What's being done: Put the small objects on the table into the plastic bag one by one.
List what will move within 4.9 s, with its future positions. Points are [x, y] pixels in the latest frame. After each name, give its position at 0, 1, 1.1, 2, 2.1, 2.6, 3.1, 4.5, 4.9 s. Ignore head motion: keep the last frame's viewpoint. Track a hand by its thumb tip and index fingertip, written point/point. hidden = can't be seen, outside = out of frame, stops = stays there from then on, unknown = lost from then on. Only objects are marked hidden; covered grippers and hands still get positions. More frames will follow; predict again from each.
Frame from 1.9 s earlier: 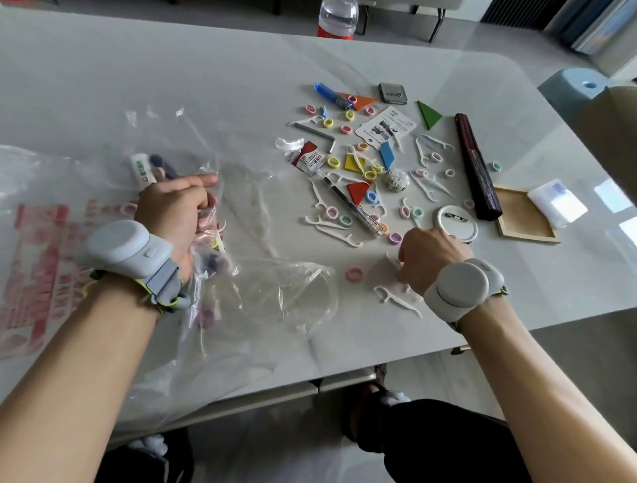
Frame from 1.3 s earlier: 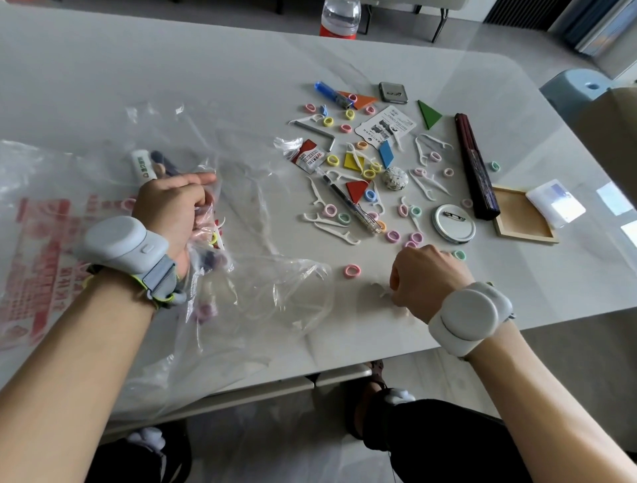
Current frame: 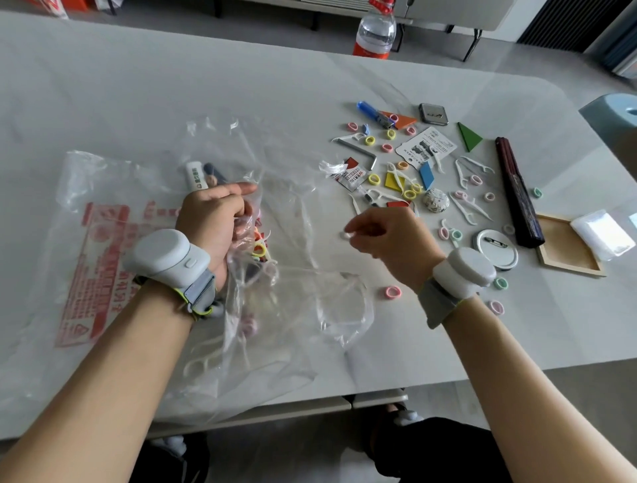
white floss pick: hidden [373, 254] [370, 252] [331, 232] [310, 221] hidden hidden hidden hidden
white floss pick: [359, 242] [359, 242] [359, 242] hidden hidden hidden [376, 234] [341, 234] [340, 238]
white floss pick: [355, 205] [355, 205] [355, 205] [355, 205] [355, 205] [355, 205] [355, 205] [346, 230] [344, 235]
pink plastic ring: [364, 232] [364, 232] [364, 232] [364, 232] [364, 232] [364, 232] [364, 232] [349, 241] hidden
right hand: [352, 241]/[344, 233] [361, 246]/[363, 234] [362, 244]/[366, 225] [330, 241]/[336, 240] [308, 235]/[310, 241] [320, 226]/[295, 212] [384, 231]/[376, 226] [349, 238]/[346, 233] [352, 231]/[353, 227]

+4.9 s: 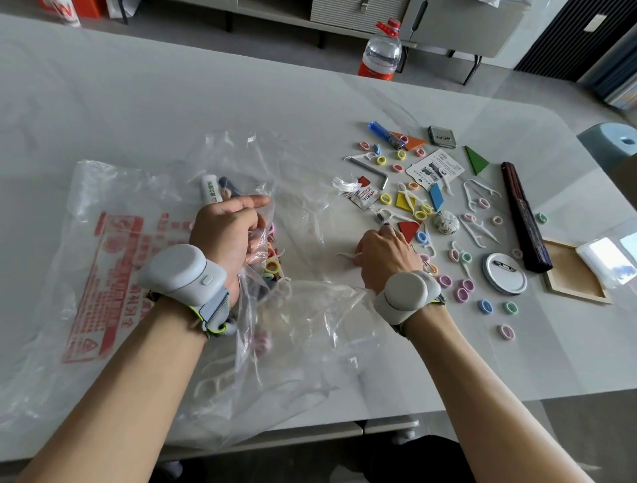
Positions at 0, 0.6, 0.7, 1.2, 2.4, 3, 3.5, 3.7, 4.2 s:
clear pen with black cap: [408, 233] [408, 233] [408, 233] [395, 241] [286, 243] hidden hidden hidden hidden
small red and white packet: [363, 193] [363, 193] [363, 193] [363, 193] [363, 193] [363, 193] [356, 198] [354, 203] [350, 205]
left hand: [249, 227]/[269, 202] [252, 226]/[272, 200] [253, 226]/[271, 200] [256, 228]/[275, 202] [250, 222]/[260, 188] [255, 216]/[264, 181] stops
right hand: [365, 250]/[366, 246] [304, 242]/[296, 227] [333, 239]/[325, 226] [409, 249]/[419, 246] [297, 247]/[297, 241] [358, 208]/[361, 198] [355, 194]/[374, 190] [352, 199]/[369, 193] [353, 207]/[359, 201]

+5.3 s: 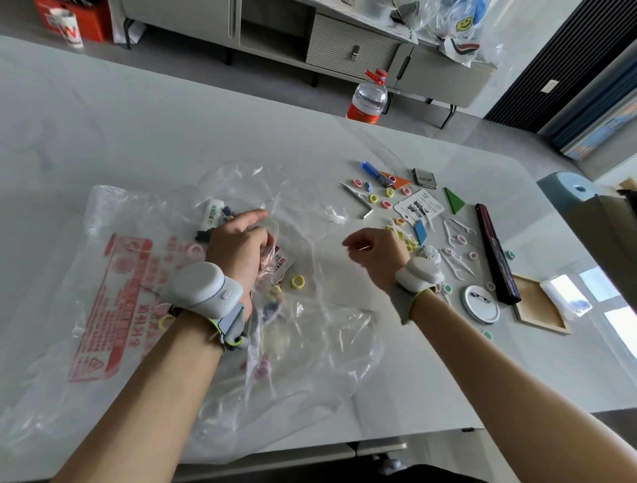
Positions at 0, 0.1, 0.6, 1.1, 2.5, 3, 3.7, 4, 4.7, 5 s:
red triangle tile: [397, 262] [397, 262] [397, 262] [385, 260] [275, 250] [275, 250] hidden hidden hidden hidden
pale pink plastic ring: [406, 286] [406, 286] [406, 286] [406, 286] [406, 286] [406, 286] [406, 286] [406, 286] [421, 290] hidden
left hand: [262, 239]/[272, 207] [260, 240]/[271, 207] [262, 241]/[271, 209] [262, 242]/[271, 209] [260, 242]/[269, 210] [264, 243]/[273, 210] [269, 243]/[280, 212] stops
right hand: [354, 253]/[345, 244] [372, 247]/[372, 239] [403, 251]/[404, 246] [380, 265]/[390, 251] [297, 283]/[303, 270] [290, 242]/[289, 242] [406, 264]/[407, 265] [413, 273]/[411, 274] [422, 289]/[421, 291] [412, 287]/[413, 290]

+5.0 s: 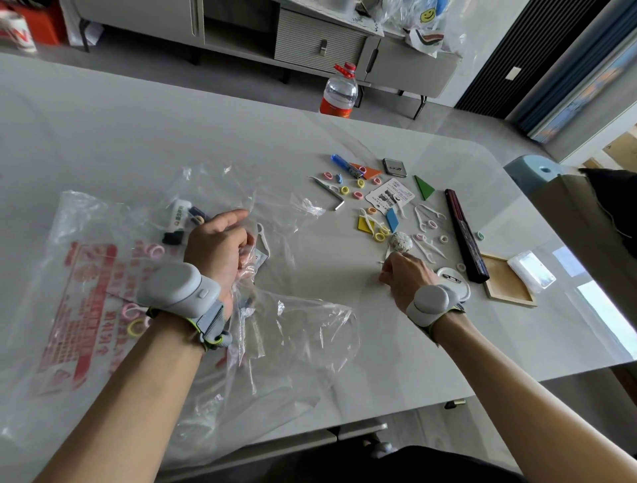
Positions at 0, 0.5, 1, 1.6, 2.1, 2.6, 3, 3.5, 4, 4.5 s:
clear plastic bag with red print: [189, 317] [192, 315] [209, 319] [257, 317] stops
purple plastic ring: [401, 293] [401, 293] [401, 293] [401, 293] [401, 293] [401, 293] [401, 293] [393, 293] [409, 273] [391, 261]
left hand: [240, 242]/[249, 210] [239, 239]/[248, 208] [262, 245]/[269, 215] [300, 253]/[308, 224] [299, 255]/[308, 226] [298, 257]/[307, 229] [295, 258]/[305, 228] [294, 255]/[304, 227] stops
right hand: [385, 273]/[386, 275] [284, 249]/[281, 243] [305, 285]/[308, 269] [420, 286]/[422, 278] [419, 292]/[410, 289] [402, 304]/[406, 305] [409, 321]/[402, 323] [396, 288]/[392, 288] [415, 267]/[414, 261] [386, 259]/[385, 261]

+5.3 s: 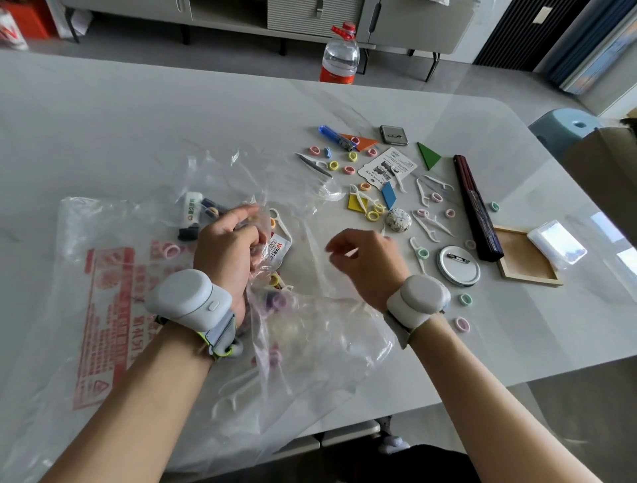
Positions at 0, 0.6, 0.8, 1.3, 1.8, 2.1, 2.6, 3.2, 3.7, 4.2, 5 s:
white floss pick: hidden [395, 241] [403, 250] [375, 256] [355, 267] [347, 271] hidden hidden hidden hidden hidden
blue plastic ring: hidden hidden hidden hidden hidden hidden hidden [441, 302] [441, 302] [441, 302] [426, 301]
pink plastic ring: [462, 325] [462, 325] [462, 325] [462, 325] [462, 325] [462, 325] [462, 325] [462, 325] [462, 325] [462, 325] [437, 314]
left hand: [254, 240]/[264, 205] [255, 241]/[265, 206] [258, 241]/[267, 207] [259, 245]/[270, 210] [258, 243]/[269, 209] [256, 244]/[267, 210] [253, 243]/[265, 210] [235, 238]/[250, 202] [256, 242]/[266, 205] [266, 246]/[276, 210] [264, 246]/[275, 211]
right hand: [342, 251]/[338, 243] [405, 258]/[396, 249] [411, 251]/[428, 238] [386, 263]/[387, 256] [376, 264]/[366, 262] [365, 267]/[364, 264] [369, 255]/[362, 254] [264, 293]/[253, 284] [378, 272]/[371, 265] [462, 304]/[458, 297] [423, 296]/[424, 296]

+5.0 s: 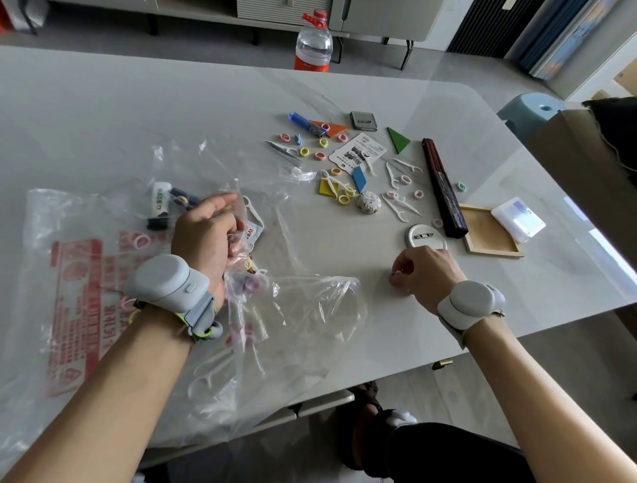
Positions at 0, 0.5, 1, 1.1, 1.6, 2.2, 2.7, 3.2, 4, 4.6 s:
clear plastic bag with red print: [189, 297] [192, 296] [181, 296] [180, 297] [183, 297] [178, 297] [177, 297] stops
speckled white ball: [368, 202] [368, 202] [368, 202] [368, 202] [368, 202] [364, 215] [361, 227] stops
yellow plastic ring: [343, 199] [343, 199] [343, 199] [343, 199] [343, 199] [343, 199] [332, 204] [318, 210] [235, 264] [235, 264]
white floss pick: [331, 184] [331, 184] [331, 184] [331, 184] [331, 184] [331, 184] [331, 190] [318, 186] hidden hidden
left hand: [232, 229]/[242, 195] [225, 228]/[236, 194] [216, 222]/[226, 186] [214, 220]/[223, 185] [220, 218]/[229, 186] [208, 214]/[218, 180] [207, 213]/[217, 179] [201, 211]/[211, 177] [192, 206]/[198, 168] [197, 210]/[203, 174]
right hand: [392, 273]/[394, 273] [354, 250]/[353, 252] [251, 217]/[248, 206] [259, 221]/[255, 204] [315, 216]/[318, 201] [336, 201]/[353, 182] [350, 204]/[352, 205] [313, 209]/[313, 208] [297, 201]/[284, 197] [317, 200]/[325, 195]

